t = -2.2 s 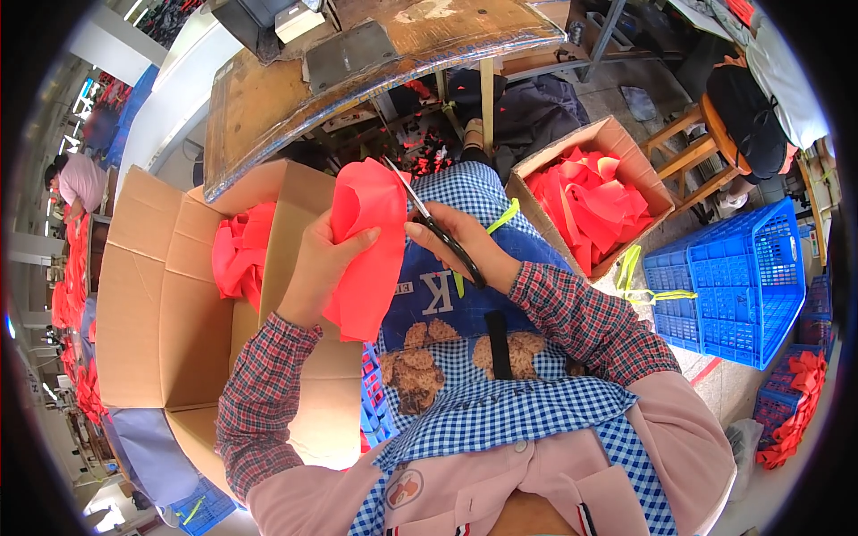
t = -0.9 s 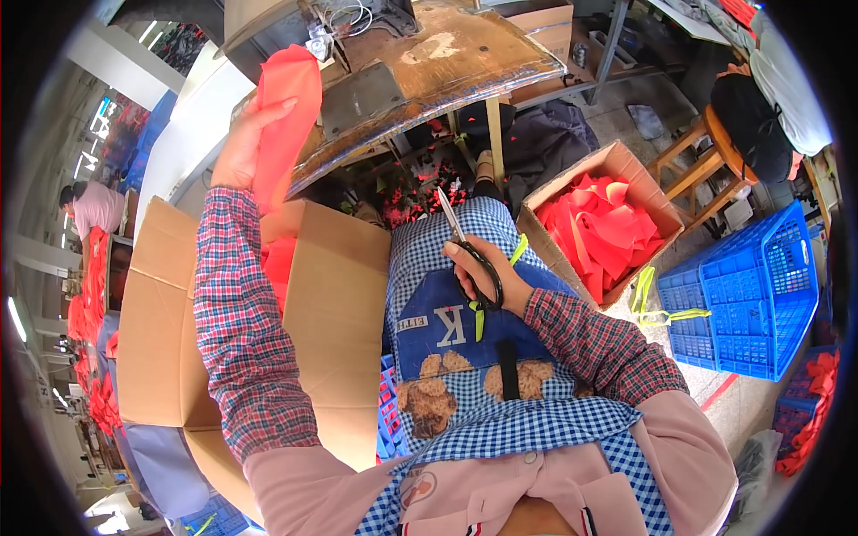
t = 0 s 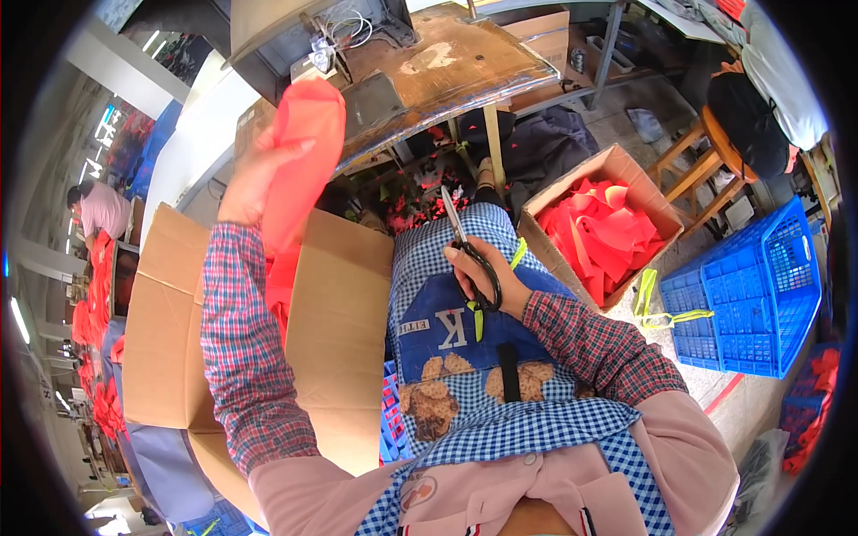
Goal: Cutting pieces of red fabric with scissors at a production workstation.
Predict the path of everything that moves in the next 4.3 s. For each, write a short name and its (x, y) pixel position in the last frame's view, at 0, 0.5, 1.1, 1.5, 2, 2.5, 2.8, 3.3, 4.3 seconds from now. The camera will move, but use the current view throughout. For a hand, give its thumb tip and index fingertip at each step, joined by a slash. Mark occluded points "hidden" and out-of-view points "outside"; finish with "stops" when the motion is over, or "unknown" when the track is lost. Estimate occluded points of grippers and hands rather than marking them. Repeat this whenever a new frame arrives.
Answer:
black-handled scissors: (464, 244) (488, 199) (525, 277) (520, 253) (517, 240) (515, 237) (474, 244) (455, 240) (441, 285)
red fabric piece: (303, 161) (385, 233) (547, 189) (572, 206) (600, 227) (625, 249) stops
red fabric piece: hidden hidden hidden hidden hidden (217, 273) (340, 247) (400, 304) (379, 296)
left hand: (307, 138)/(308, 113) (409, 224)/(414, 198) (565, 152)/(545, 108) (279, 222)/(281, 203) (302, 335)/(296, 342) (213, 287)/(219, 278) (338, 286)/(341, 275) (398, 275)/(391, 256) (373, 266)/(376, 252)
right hand: (448, 252)/(449, 259) (452, 210)/(456, 177) (527, 232)/(513, 231) (517, 231)/(508, 225) (507, 227)/(496, 220) (504, 233)/(495, 223) (454, 250)/(446, 239) (431, 256)/(424, 233) (414, 290)/(421, 285)

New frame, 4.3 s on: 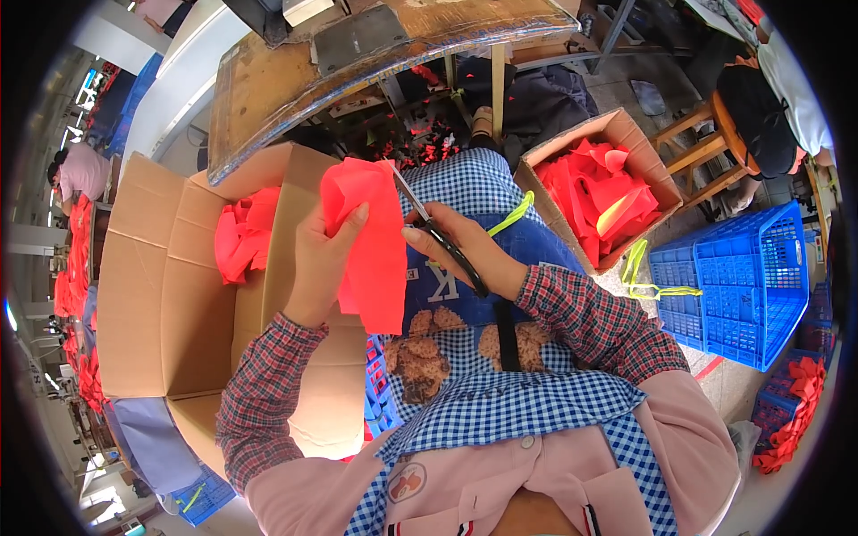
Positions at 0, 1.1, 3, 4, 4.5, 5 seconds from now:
black-handled scissors: (436, 232) (438, 230) (468, 200) (474, 196) (473, 203) (473, 191)
red fabric piece: (367, 241) (369, 251) (275, 64) hidden hidden hidden
left hand: (362, 207)/(365, 192) (372, 217)/(375, 206) (288, 30)/(296, 18) (230, 203)/(233, 198) (250, 263)/(252, 271) (331, 190)/(327, 159)
right hand: (407, 235)/(413, 231) (416, 234)/(420, 235) (453, 197)/(446, 212) (460, 195)/(451, 206) (444, 209)/(440, 217) (461, 189)/(451, 171)

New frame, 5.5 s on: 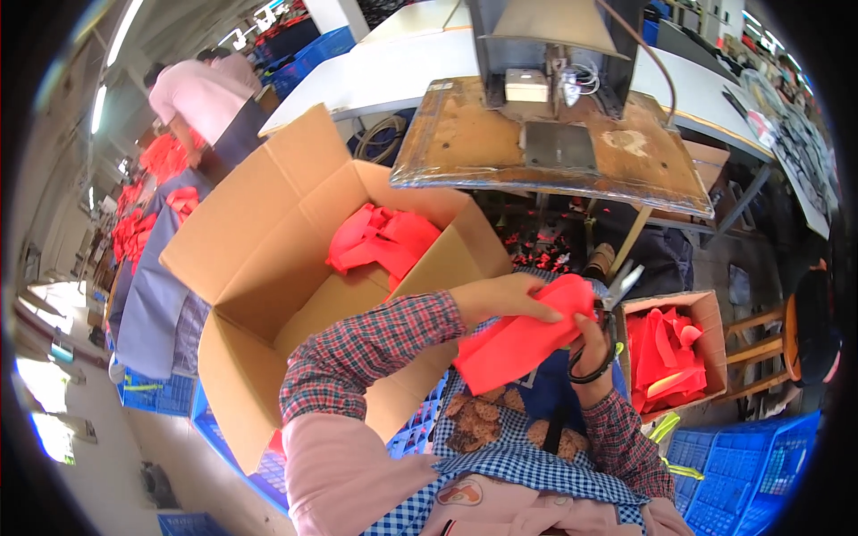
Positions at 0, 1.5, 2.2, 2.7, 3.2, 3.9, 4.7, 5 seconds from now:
black-handled scissors: (605, 314) (566, 313) (568, 313) (567, 318) (583, 314) (582, 320) stops
red fabric piece: (526, 335) (527, 299) (523, 300) (515, 304) (503, 243) (510, 116) (514, 123) (535, 217)
left hand: (557, 318)/(555, 291) (540, 275)/(542, 269) (539, 276)/(541, 271) (539, 285)/(538, 283) (521, 215)/(525, 208) (530, 94)/(531, 93) (535, 107)/(538, 107) (572, 198)/(575, 200)
right hand: (583, 316)/(582, 297) (552, 308)/(551, 305) (553, 310)/(550, 314) (554, 313)/(551, 316) (575, 307)/(561, 325) (575, 313)/(562, 324) (570, 316)/(558, 325) (563, 316)/(560, 332)

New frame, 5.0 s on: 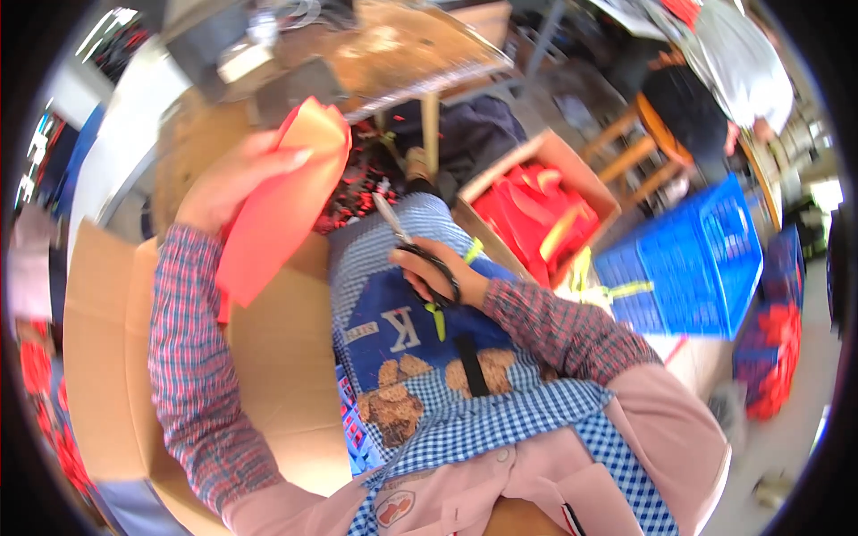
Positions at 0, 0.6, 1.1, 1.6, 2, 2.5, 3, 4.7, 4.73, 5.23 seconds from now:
black-handled scissors: (413, 251) (411, 252) (418, 249) (406, 254) (412, 246) (427, 216) (409, 209) (398, 262) stops
red fabric piece: hidden hidden hidden (187, 304) (168, 289) (378, 286) (368, 300) (331, 287) stops
left hand: (309, 148)/(322, 144) (236, 186)/(249, 167) (237, 322)/(240, 336) (182, 306)/(179, 301) (138, 288)/(137, 279) (337, 282)/(346, 267) (359, 279)/(362, 261) (326, 267)/(329, 251) stops
right hand: (396, 259)/(405, 274) (395, 259)/(404, 271) (400, 257)/(399, 260) (395, 261)/(393, 263) (399, 252)/(394, 257) (389, 232)/(385, 205) (376, 232)/(375, 211) (373, 275)/(373, 262) (374, 276)/(372, 262) (376, 277)/(386, 276)

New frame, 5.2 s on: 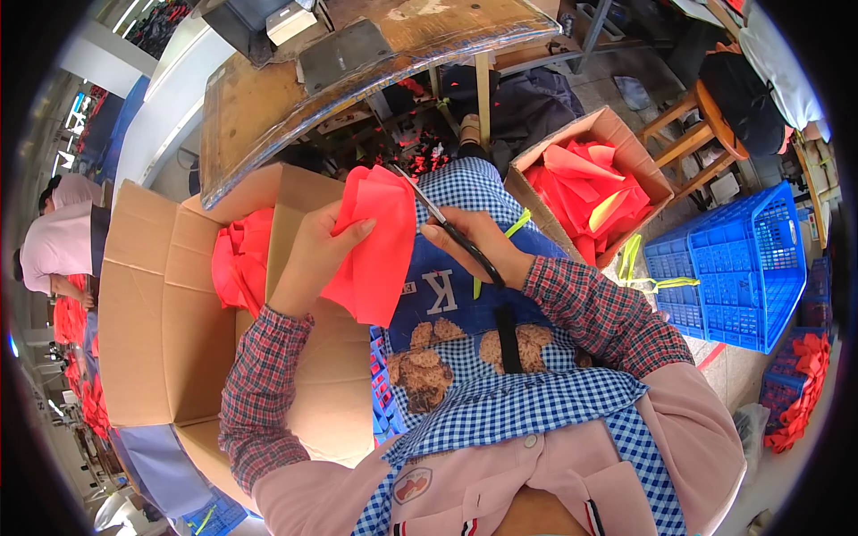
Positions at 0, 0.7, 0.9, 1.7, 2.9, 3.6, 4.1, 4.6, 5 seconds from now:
black-handled scissors: (446, 225) (469, 201) (475, 189) (476, 198) (474, 198) (471, 198) (475, 197) (478, 196) (482, 195)
red fabric piece: (374, 244) (308, 200) (267, 161) (288, 61) (287, 70) (299, 110) (588, 135) (576, 166) (576, 166)
red fabric piece: hidden hidden hidden hidden hidden hidden hidden (256, 290) (214, 245)
left hand: (373, 223)/(376, 208) (295, 169)/(298, 157) (247, 125)/(255, 110) (264, 36)/(271, 25) (265, 44)/(274, 30) (266, 75)/(277, 61) (483, 24)/outside (249, 293)/(240, 300) (199, 241)/(185, 231)
right hand: (423, 236)/(434, 236) (452, 197)/(451, 221) (458, 183)/(455, 203) (462, 199)/(454, 208) (458, 202)/(452, 208) (455, 200)/(451, 207) (456, 201)/(454, 202) (460, 199)/(456, 200) (464, 197)/(459, 199)

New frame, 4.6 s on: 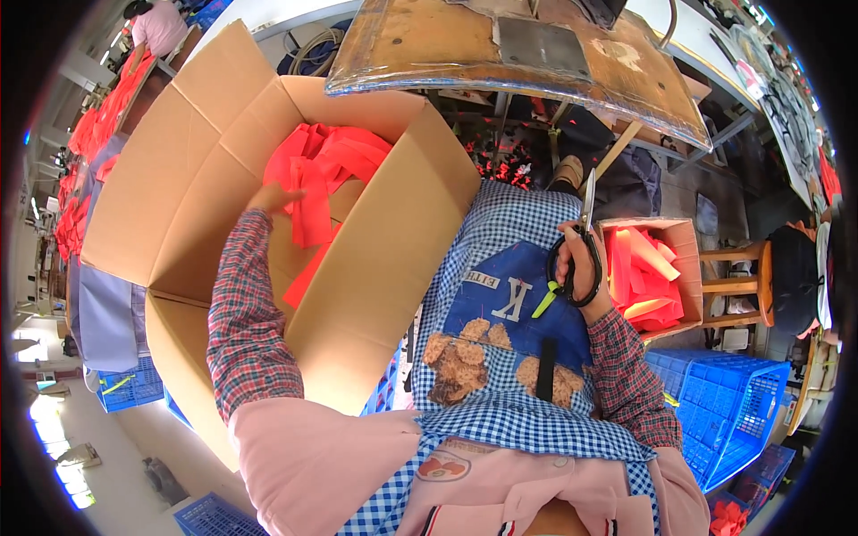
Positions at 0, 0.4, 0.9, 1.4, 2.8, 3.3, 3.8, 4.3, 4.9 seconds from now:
black-handled scissors: (582, 237) (586, 239) (590, 226) (594, 219) (564, 236) (560, 238) (578, 232) stops
red fabric piece: (308, 198) (311, 131) (548, 203) (518, 242) (505, 223) (496, 226) (479, 143) (482, 25) (480, 17)
left hand: (302, 197)/(286, 198) (300, 118)/(288, 101) (507, 263)/(548, 223) (532, 217)/(531, 201) (522, 202)/(524, 177) (519, 209)/(521, 184) (499, 116)/(501, 103) outside outside
right hand: (568, 230)/(560, 229) (572, 231)/(565, 230) (565, 218)/(565, 201) (571, 206)/(564, 192) (545, 229)/(539, 230) (543, 231)/(540, 238) (569, 220)/(554, 237) (564, 223)/(550, 235) (561, 224)/(549, 234)

